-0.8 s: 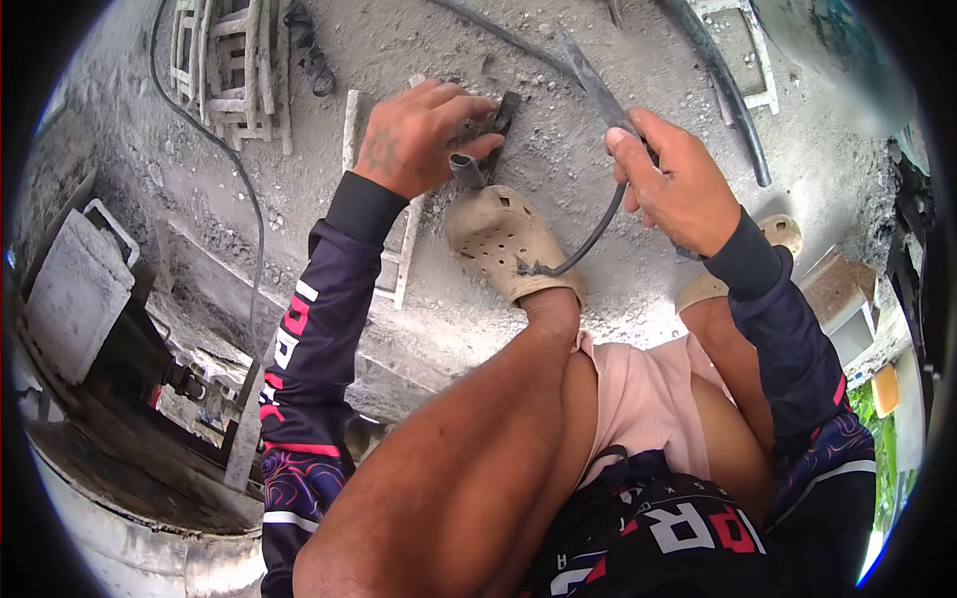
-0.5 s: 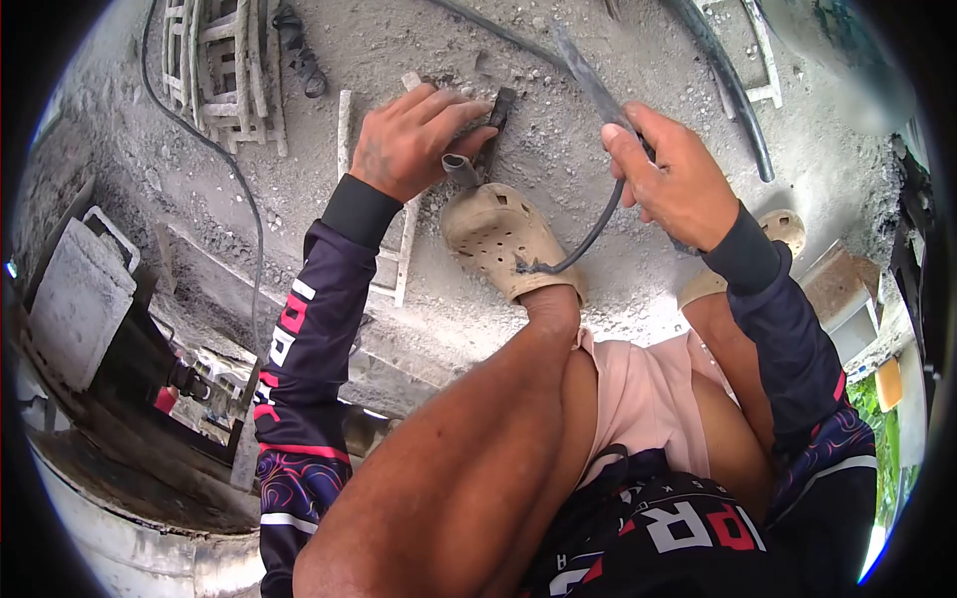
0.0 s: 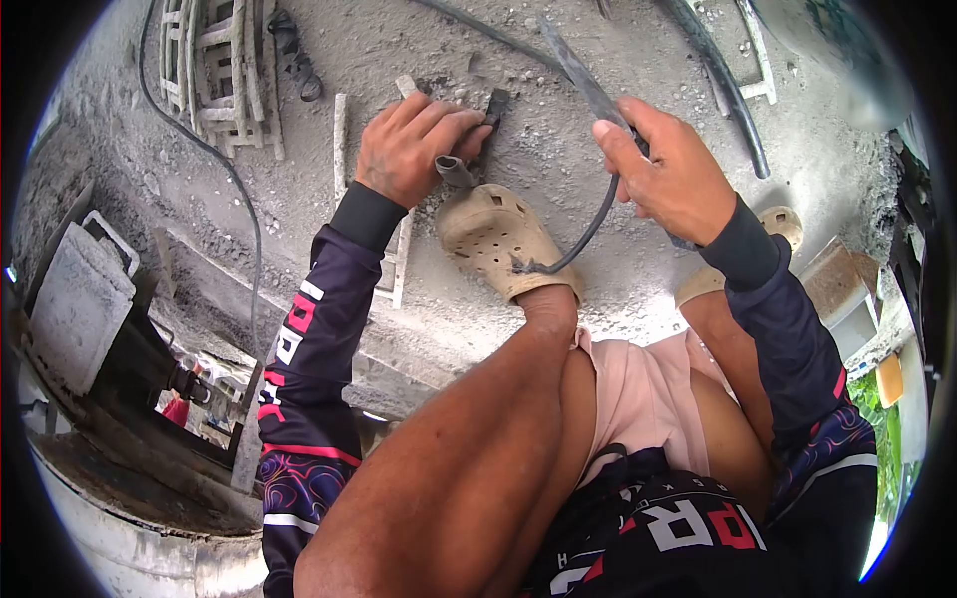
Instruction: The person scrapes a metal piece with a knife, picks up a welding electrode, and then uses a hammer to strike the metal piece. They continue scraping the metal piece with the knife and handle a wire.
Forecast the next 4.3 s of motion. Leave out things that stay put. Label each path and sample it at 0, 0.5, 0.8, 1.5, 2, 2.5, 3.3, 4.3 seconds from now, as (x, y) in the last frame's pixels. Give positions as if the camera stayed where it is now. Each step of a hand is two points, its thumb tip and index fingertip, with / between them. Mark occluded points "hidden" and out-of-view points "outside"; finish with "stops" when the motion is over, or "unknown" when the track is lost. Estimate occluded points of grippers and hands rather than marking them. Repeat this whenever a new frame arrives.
knife with dark wrapped handle: (606, 111) (601, 123) (591, 150) (586, 193) (579, 194) (586, 187) (636, 125) (636, 125)
thick black cable with frayed end: (543, 58) (543, 58) (543, 58) (543, 58) (543, 58) (543, 58) (564, 76) (157, 46)
left hand: (478, 129)/(475, 117) (479, 125)/(475, 114) (478, 132)/(482, 114) (479, 135)/(478, 120) (477, 138)/(477, 120) (486, 137)/(474, 119) (302, 163)/(340, 159) (609, 214)/(605, 135)
right hand: (601, 128)/(620, 144) (594, 144)/(613, 143) (597, 178)/(603, 148) (588, 223)/(590, 198) (576, 219)/(581, 196) (595, 216)/(596, 184) (569, 273)/(561, 256) (653, 87)/(613, 70)

